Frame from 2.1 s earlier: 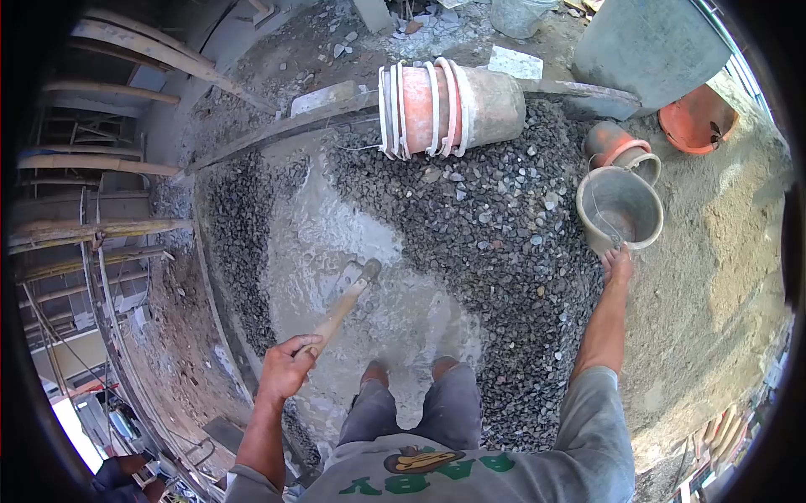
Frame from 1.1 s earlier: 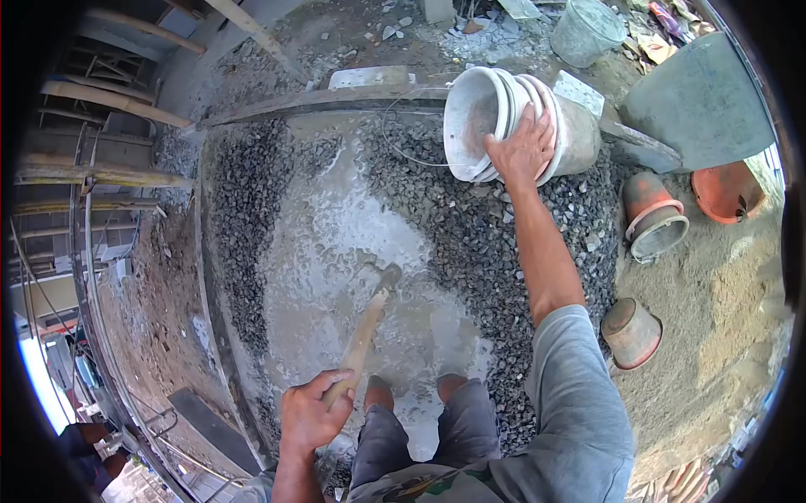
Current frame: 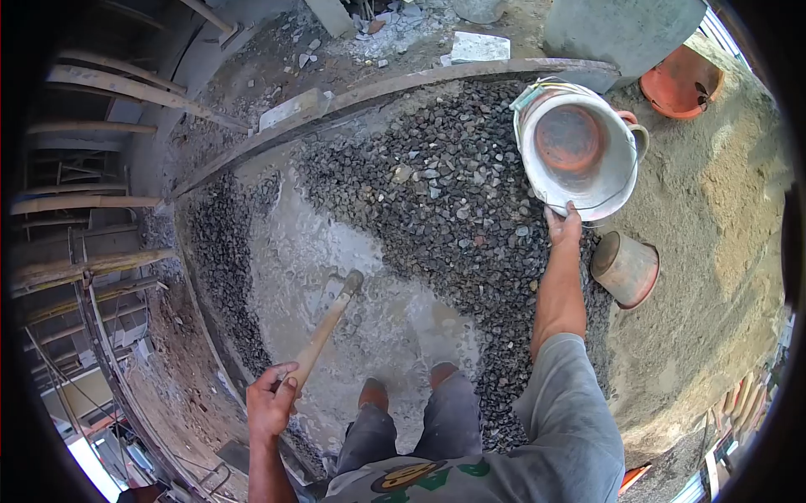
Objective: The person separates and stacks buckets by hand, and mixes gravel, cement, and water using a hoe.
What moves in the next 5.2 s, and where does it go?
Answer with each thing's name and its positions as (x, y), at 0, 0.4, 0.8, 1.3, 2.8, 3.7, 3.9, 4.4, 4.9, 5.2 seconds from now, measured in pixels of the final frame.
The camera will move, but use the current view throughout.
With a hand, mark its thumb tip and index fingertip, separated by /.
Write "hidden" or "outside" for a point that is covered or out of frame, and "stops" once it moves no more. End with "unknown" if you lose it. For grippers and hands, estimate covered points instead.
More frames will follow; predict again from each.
wooden-handled hoe: (324, 329) (312, 346) (288, 366) (270, 393) (263, 364) (237, 399) (236, 400) (257, 399) stops
left hand: (292, 380)/(293, 368) (301, 384)/(299, 370) (296, 385)/(294, 371) (272, 398)/(275, 382) (234, 405)/(235, 385) (241, 414)/(238, 390) (239, 418)/(238, 392) (255, 412)/(255, 388) (261, 414)/(261, 393) (264, 412)/(264, 390)
right hand: (571, 202)/(565, 200) (535, 254)/(529, 261) (492, 370)/(491, 373) (477, 311)/(478, 311) (283, 330)/(298, 328) (316, 342)/(326, 343) (281, 354)/(296, 347) (184, 416)/(190, 394) (252, 369)/(265, 354) (349, 330)/(364, 327)

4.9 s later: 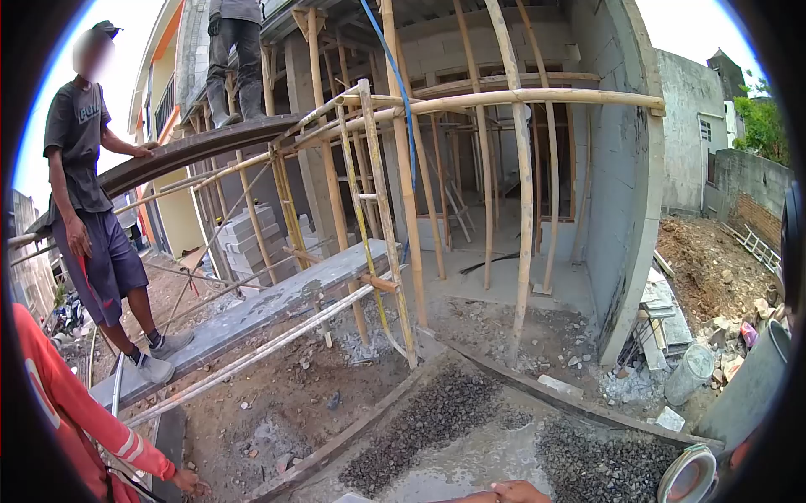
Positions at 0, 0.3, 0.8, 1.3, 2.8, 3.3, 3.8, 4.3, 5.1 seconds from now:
wooden-handled hoe: (506, 502) (506, 502) (506, 497) (504, 497) outside outside (503, 502) (503, 499) outside
right hand: (492, 489)/(494, 490) outside outside outside outside unknown

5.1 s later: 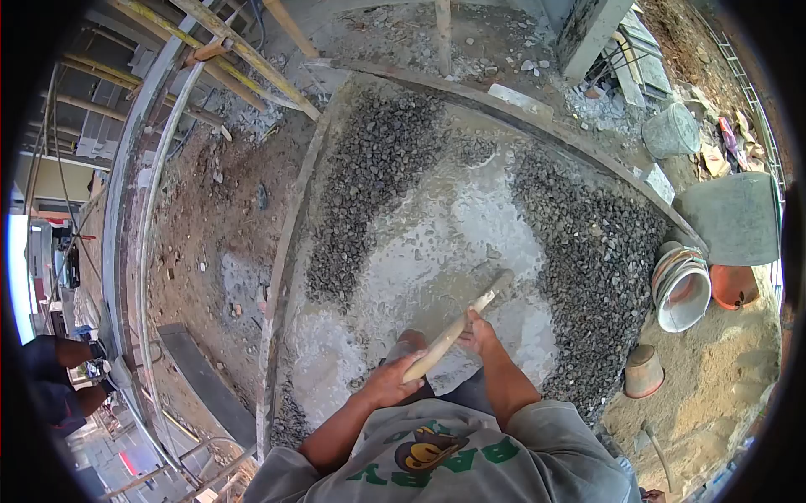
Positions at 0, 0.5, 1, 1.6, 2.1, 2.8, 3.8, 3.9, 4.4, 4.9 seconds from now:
wooden-handled hoe: (458, 327) (430, 276) (382, 195) (419, 271) (466, 251) (369, 233) (511, 274) (498, 223) (353, 273) (438, 305)
left hand: (422, 383)/(421, 351) (365, 372)/(360, 364) (400, 271)/(402, 277) (447, 360)/(448, 365) (480, 391)/(477, 389) (391, 299)/(393, 308) (491, 401)/(494, 395) (477, 353)/(478, 347) (375, 335)/(376, 342) (427, 421)/(427, 420)
right hand: (469, 310)/(464, 318) (413, 271)/(417, 271) (374, 179)/(380, 182) (412, 267)/(414, 268) (441, 258)/(447, 256) (365, 223)/(368, 224) (482, 285)/(483, 285) (471, 225)/(473, 226) (349, 265)/(353, 267) (427, 301)/(429, 304)

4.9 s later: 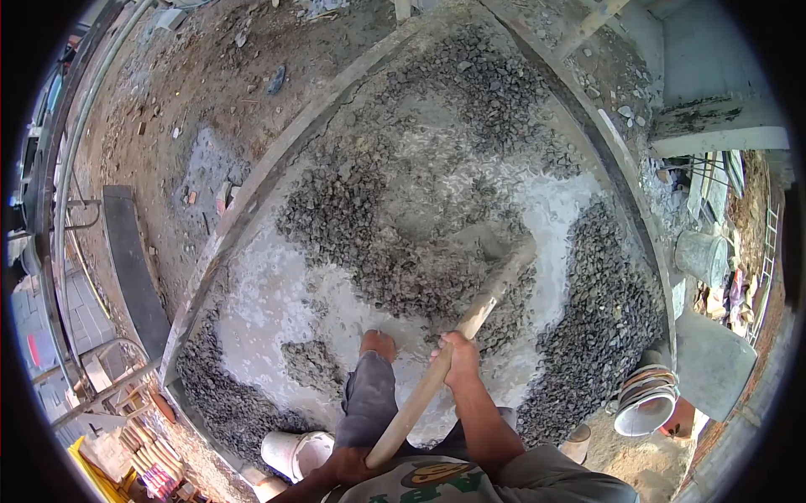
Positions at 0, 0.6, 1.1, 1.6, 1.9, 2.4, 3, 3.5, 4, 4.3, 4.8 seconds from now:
wooden-handled hoe: (458, 337) (486, 110) (437, 193) (504, 290) (576, 97) (446, 129) (464, 248) (512, 166) (459, 193) (455, 168) (383, 156)
left hand: (390, 468)/(384, 458) (448, 202)/(443, 207) (424, 303)/(416, 313) (404, 424)/(393, 414) (487, 234)/(474, 230) (429, 193)/(422, 206) (445, 379)/(435, 378) (473, 235)/(458, 242) (391, 283)/(379, 278) (396, 304)/(390, 294) (368, 250)/(366, 261)
right hand: (450, 330)/(449, 332) (492, 86)/(494, 90) (430, 176)/(431, 179) (491, 279)/(490, 281) (565, 73)/(563, 79) (449, 109)/(453, 114) (455, 229)/(459, 231) (521, 146)/(520, 151) (458, 178)/(458, 184) (438, 157)/(443, 159) (383, 140)/(387, 148)

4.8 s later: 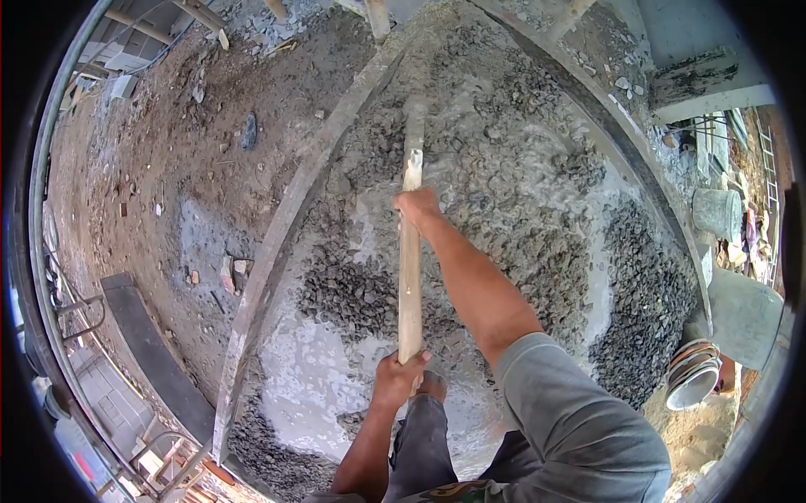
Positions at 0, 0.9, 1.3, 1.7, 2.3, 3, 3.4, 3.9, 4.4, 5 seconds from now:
wooden-handled hoe: (411, 226) (709, 340) (632, 321) (551, 363) (732, 347) (613, 374) (553, 396) (723, 336) (628, 322) (599, 372)
left hand: (428, 353)/(426, 360) (631, 430)/(617, 425) (592, 390)/(578, 394) (441, 470)/(426, 460) (655, 422)/(644, 421) (543, 447)/(526, 450) (423, 478)/(396, 469) (667, 382)/(655, 380) (595, 372)/(582, 377) (525, 440)/(507, 431)
right hand: (400, 199)/(406, 205) (712, 317)/(710, 320) (630, 296)/(627, 299) (543, 351)/(538, 351) (742, 327)/(738, 325) (608, 358)/(604, 360) (558, 388)/(557, 388) (731, 319)/(728, 320) (629, 304)/(625, 306) (599, 360)/(596, 362)

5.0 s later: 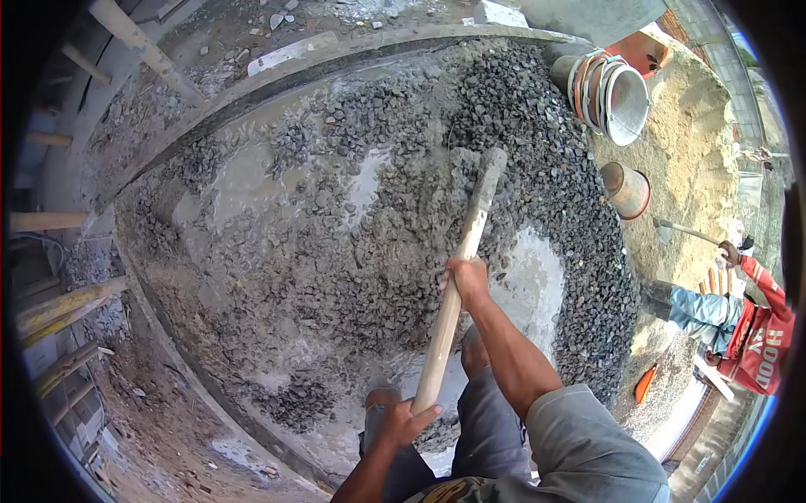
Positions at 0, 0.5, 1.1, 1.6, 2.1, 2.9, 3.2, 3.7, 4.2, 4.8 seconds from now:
wooden-handled hoe: (458, 274) (569, 178) (422, 180) (407, 279) (447, 185) (418, 256) (369, 363) (513, 87) (455, 243) (458, 353)
left hand: (438, 410)/(428, 408) (497, 350)/(480, 338) (442, 266)/(436, 284) (399, 429)/(395, 435) (493, 392)/(476, 392) (423, 382)/(421, 389) (369, 492)/(358, 488) (508, 340)/(486, 341) (474, 330)/(478, 351) (413, 495)/(400, 490)
right hand: (450, 261)/(451, 265) (551, 168)/(551, 171) (410, 160)/(411, 163) (392, 276)/(397, 276) (435, 191)/(438, 178) (409, 235)/(411, 237) (349, 374)/(355, 369) (475, 59)/(483, 65) (438, 216)/(445, 218) (438, 351)/(442, 350)

